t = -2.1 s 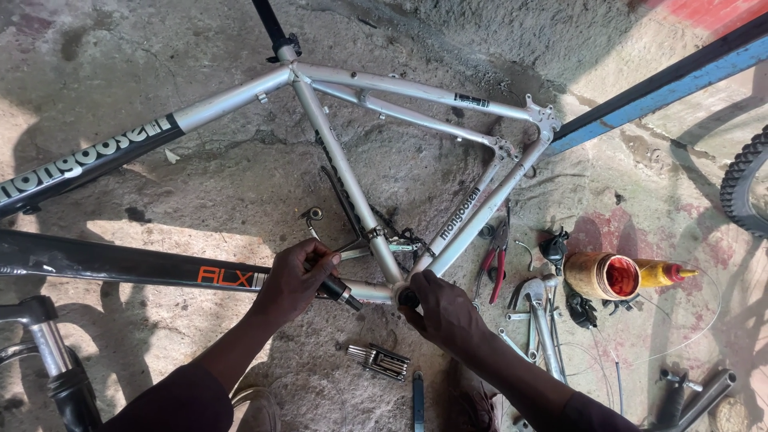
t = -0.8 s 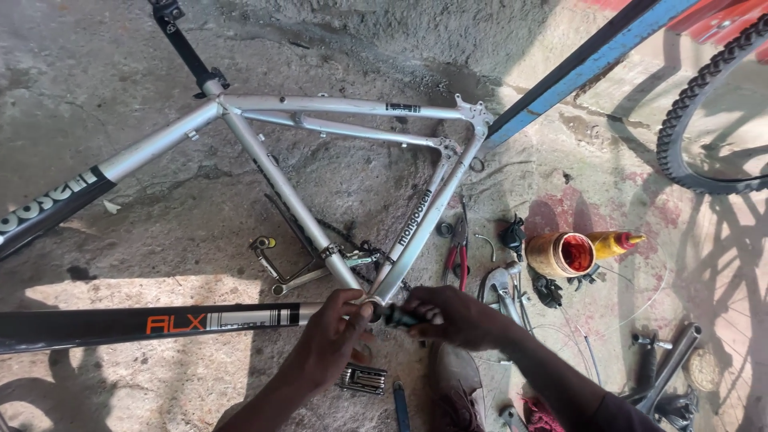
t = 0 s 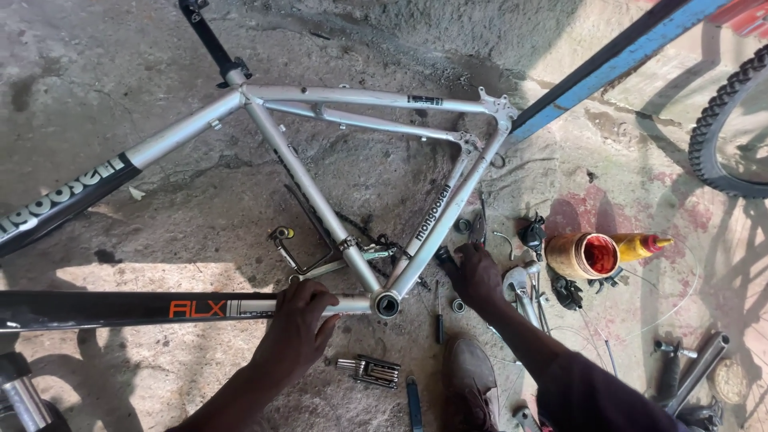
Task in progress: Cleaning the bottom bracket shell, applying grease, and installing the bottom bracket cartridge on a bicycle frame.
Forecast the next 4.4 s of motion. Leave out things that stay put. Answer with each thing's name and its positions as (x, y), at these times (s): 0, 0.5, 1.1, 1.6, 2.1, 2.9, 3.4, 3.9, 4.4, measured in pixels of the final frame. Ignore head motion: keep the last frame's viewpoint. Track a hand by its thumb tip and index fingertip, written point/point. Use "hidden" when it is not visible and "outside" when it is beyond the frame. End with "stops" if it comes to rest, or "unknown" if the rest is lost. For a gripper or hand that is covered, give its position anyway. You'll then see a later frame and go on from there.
left hand: (337, 322)/(335, 303) (342, 326)/(328, 289) (337, 317)/(326, 297) stops
right hand: (441, 263)/(455, 260) (387, 313)/(387, 301) (391, 318)/(387, 304) (390, 310)/(382, 310) (386, 311)/(385, 307) (386, 314)/(388, 308) (380, 311)/(388, 302) (385, 305)/(383, 299) (383, 321)/(390, 299)

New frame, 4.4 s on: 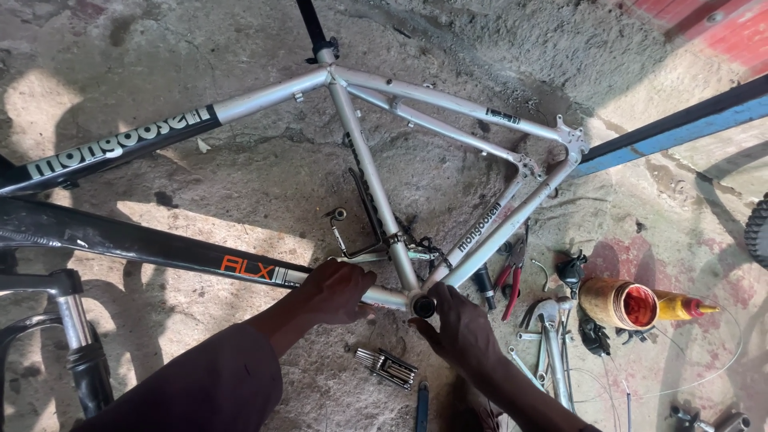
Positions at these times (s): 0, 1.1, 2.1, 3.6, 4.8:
left hand: (368, 312)/(360, 286) (409, 300)/(394, 297) (405, 300)/(389, 302) (406, 309)/(388, 304) (405, 306)/(385, 300)
right hand: (416, 321)/(427, 301) (420, 314)/(425, 310) (410, 321)/(425, 300) (422, 318)/(418, 307) (421, 313)/(413, 307)

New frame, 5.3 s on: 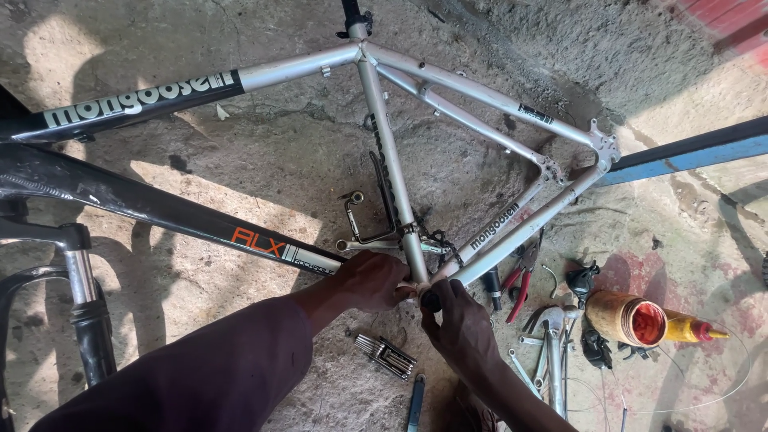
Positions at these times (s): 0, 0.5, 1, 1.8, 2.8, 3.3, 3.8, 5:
black bottom bracket cup: (431, 301) (431, 299) (433, 302) (436, 302) (439, 301) hidden hidden (449, 296)
left hand: (413, 295)/(390, 289) (414, 293)/(391, 289) (413, 294)/(392, 289) (409, 295)/(396, 287) (413, 292)/(399, 286) (412, 294)/(396, 291) (411, 295)/(410, 285) (419, 290)/(411, 283)

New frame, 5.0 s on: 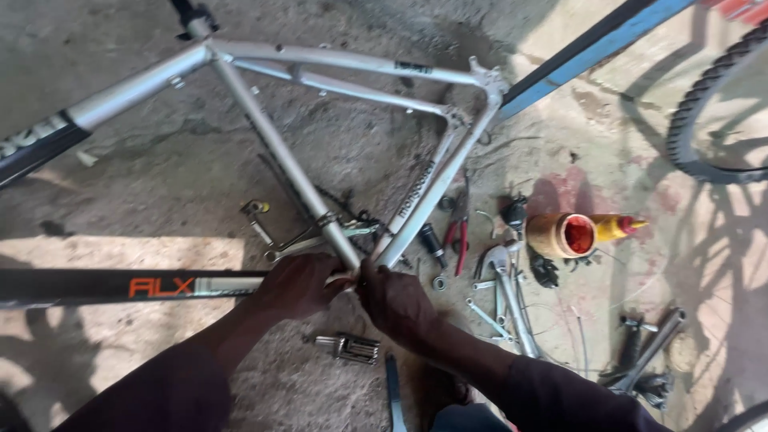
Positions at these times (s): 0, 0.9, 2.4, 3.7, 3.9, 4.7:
silver socket wrench: hidden outside (441, 302) (390, 270) (406, 277) (386, 308)
left hand: (345, 283)/(338, 277) (350, 378)/(332, 384) (330, 313)/(314, 277) (357, 302)/(361, 278) (356, 299)/(363, 280) (356, 295)/(365, 281)
right hand: (365, 290)/(363, 271) (381, 340)/(377, 340) (390, 321)/(417, 319) (376, 308)/(381, 288) (372, 300)/(386, 292) (367, 304)/(388, 306)

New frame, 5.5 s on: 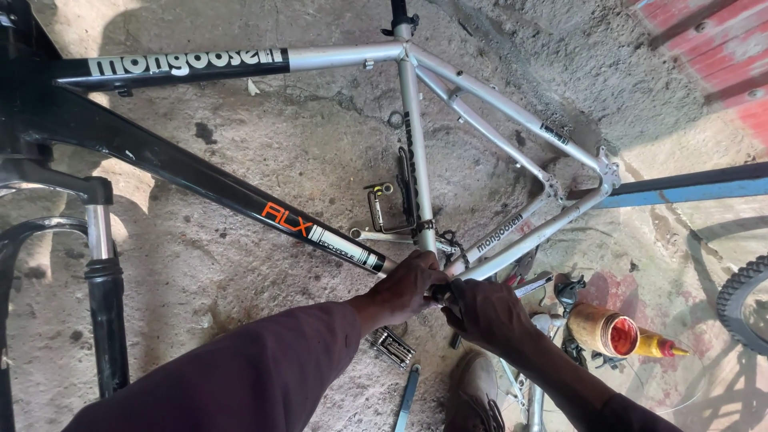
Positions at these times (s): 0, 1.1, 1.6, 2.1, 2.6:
silver socket wrench: (492, 294) (441, 359) (487, 344) (506, 319) (503, 308)
right hand: (453, 306)/(448, 292) (446, 287)/(442, 297) (453, 314)/(466, 335) (456, 313)/(464, 319) (451, 310)/(447, 292)

